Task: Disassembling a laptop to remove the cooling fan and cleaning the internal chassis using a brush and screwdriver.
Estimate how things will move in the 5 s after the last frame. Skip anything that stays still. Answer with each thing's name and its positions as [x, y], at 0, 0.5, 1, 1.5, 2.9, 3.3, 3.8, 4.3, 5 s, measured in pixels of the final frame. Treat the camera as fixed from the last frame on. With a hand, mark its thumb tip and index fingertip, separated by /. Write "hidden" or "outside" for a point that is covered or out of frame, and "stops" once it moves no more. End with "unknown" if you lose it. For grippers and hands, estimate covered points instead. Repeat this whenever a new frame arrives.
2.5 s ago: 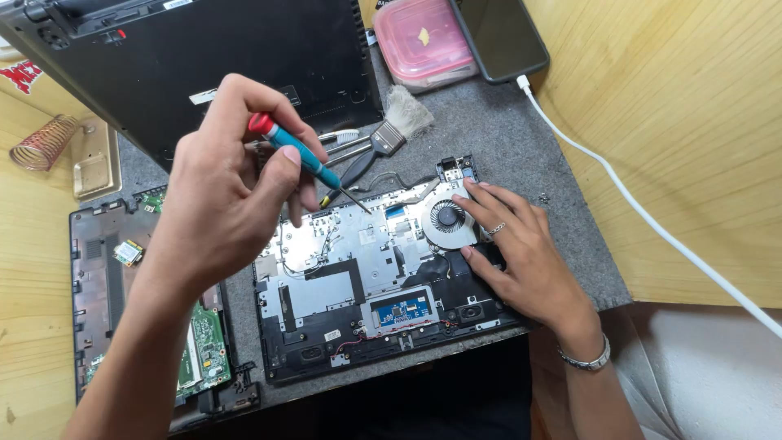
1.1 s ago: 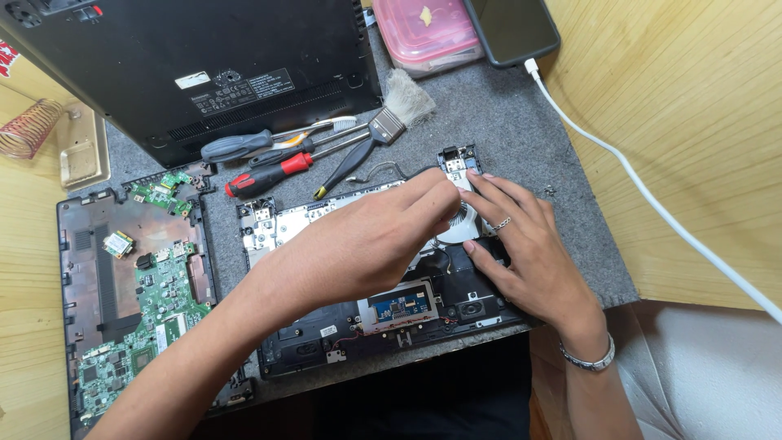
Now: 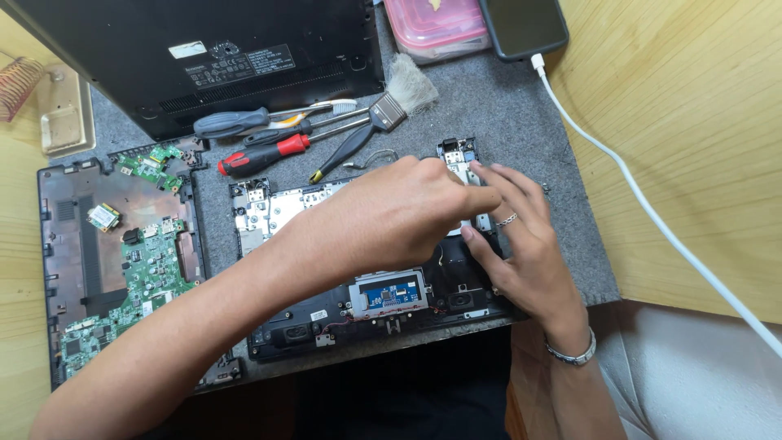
small teal screwdriver with red cap: hidden hidden hidden hidden [459, 199] [442, 200] [420, 201] [396, 202] [358, 226]
left hand: [430, 213]/[463, 211] [423, 223]/[453, 207] [436, 213]/[447, 230] [459, 214]/[461, 211] [423, 229]/[511, 193] [470, 228]/[470, 196] [425, 223]/[487, 208] [437, 204]/[428, 180] [393, 229]/[388, 210]
right hand: [464, 226]/[467, 189] [445, 231]/[468, 235] [445, 236]/[461, 233] [453, 229]/[485, 243] [491, 189]/[489, 168] [487, 190]/[477, 176] [488, 193]/[480, 185] [477, 197]/[464, 189] [420, 261]/[425, 253]

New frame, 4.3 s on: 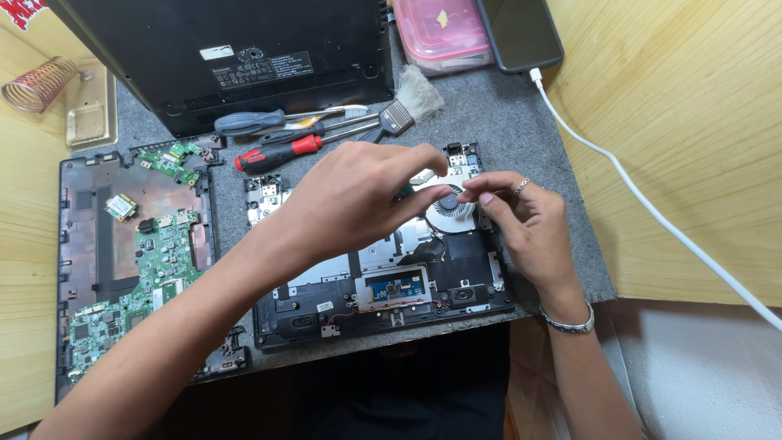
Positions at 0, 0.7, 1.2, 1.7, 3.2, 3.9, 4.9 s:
small teal screwdriver with red cap: [407, 192] [373, 208] [305, 281] stops
left hand: [445, 194]/[437, 172] [406, 210]/[401, 193] [293, 280]/[300, 279] [284, 281]/[289, 280] [286, 281]/[289, 282] stops
right hand: [481, 193]/[468, 187] [426, 250]/[431, 243] [447, 213]/[449, 212] [549, 205]/[548, 199] [554, 202]/[547, 196] [546, 199]/[547, 202] [550, 199]/[548, 207]

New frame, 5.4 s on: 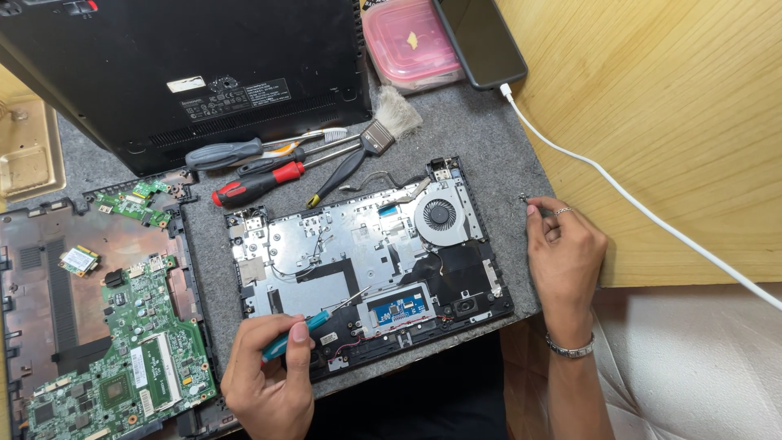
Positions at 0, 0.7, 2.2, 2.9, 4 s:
laptop cooling fan: [439, 215] [439, 215] [481, 205] [415, 167] [438, 161]
left hand: [297, 322]/[299, 322] [295, 326]/[298, 325] [297, 332]/[300, 329] [295, 342]/[297, 339] [297, 343]/[300, 339]
right hand: [533, 209]/[531, 216] [499, 217]/[494, 212] [518, 204]/[483, 190] [456, 155]/[400, 152] [492, 151]/[403, 153]

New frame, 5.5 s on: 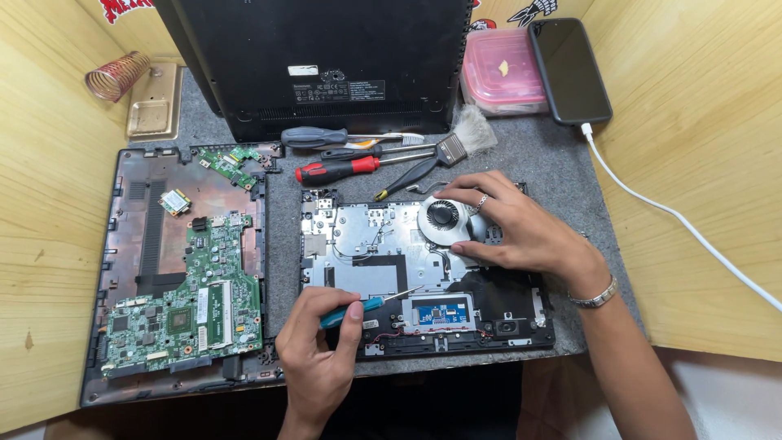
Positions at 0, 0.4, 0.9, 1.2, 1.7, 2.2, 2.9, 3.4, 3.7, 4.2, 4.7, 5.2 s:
small teal screwdriver with red cap: [368, 306] [362, 311] [353, 328] [350, 322] [346, 313] [342, 303] [348, 295] [351, 295] [351, 296] [350, 297] [355, 296] [357, 294]
laptop cooling fan: [444, 218] [444, 202] [218, 244] [179, 297] [204, 290] stops
left hand: [355, 305]/[356, 302] [351, 312]/[354, 307] [351, 324]/[352, 317] [365, 331]/[361, 317] [360, 327]/[357, 325] [334, 313]/[336, 309] [337, 303]/[341, 303] [338, 303]/[340, 301] [338, 304]/[340, 302] [337, 305]/[339, 303] [341, 302]/[345, 300] [345, 300]/[350, 296]
right hand: [453, 250]/[438, 196] [456, 233]/[453, 179] [239, 279]/[208, 226] [197, 323]/[176, 287] [211, 314]/[183, 268] [390, 230]/[379, 217] [385, 224]/[387, 217] [384, 212]/[386, 209] [392, 204]/[392, 198] [385, 225]/[382, 215] [382, 219]/[386, 209] [385, 218]/[390, 212]

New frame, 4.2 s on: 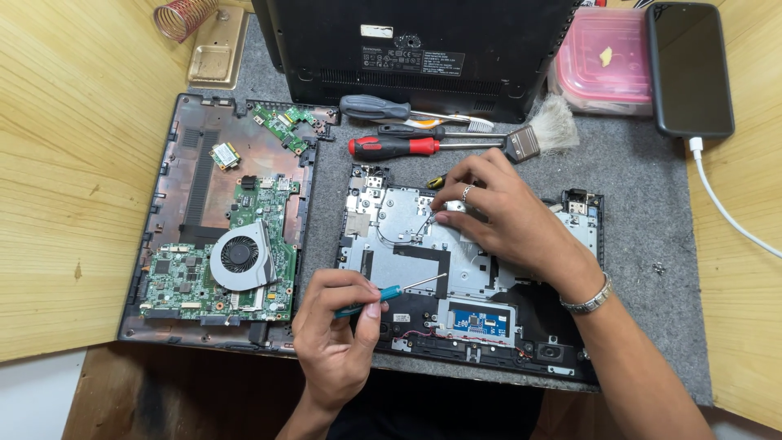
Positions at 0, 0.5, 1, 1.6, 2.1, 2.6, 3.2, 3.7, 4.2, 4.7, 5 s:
small teal screwdriver with red cap: [387, 293] [393, 293] [396, 292] [335, 245] [342, 254] [335, 277] [333, 250] [341, 256] [334, 239] [324, 241] [322, 241]
left hand: [372, 300]/[375, 298] [377, 298]/[382, 297] [382, 297]/[387, 293] [323, 254]/[328, 253] [329, 263]/[338, 264] [345, 278]/[345, 276] [332, 258]/[357, 232] [342, 259]/[355, 242] [340, 233]/[337, 238] [333, 241]/[340, 244] [331, 238]/[340, 241]
right hand: [436, 220]/[434, 208] [432, 212]/[439, 202] [435, 210]/[441, 204] [445, 200]/[442, 189] [439, 213]/[435, 206] [433, 227]/[430, 210] [439, 216]/[438, 212] [426, 240]/[411, 225] stops

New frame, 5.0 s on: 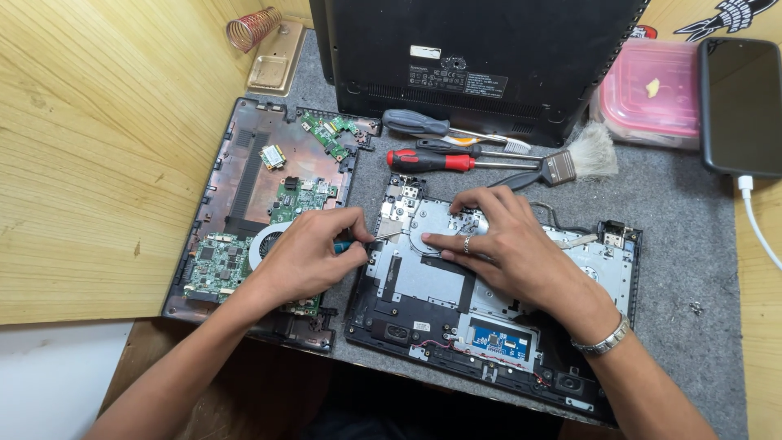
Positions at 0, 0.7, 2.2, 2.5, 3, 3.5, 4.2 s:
small teal screwdriver with red cap: [347, 246] [357, 225] hidden [299, 213] [301, 214] [308, 209] [332, 173]
left hand: [356, 243]/[364, 247] [373, 224]/[377, 217] [359, 228]/[379, 236] [362, 227]/[385, 232] [368, 222]/[385, 231] [372, 228]/[385, 236] [399, 227]/[402, 222]

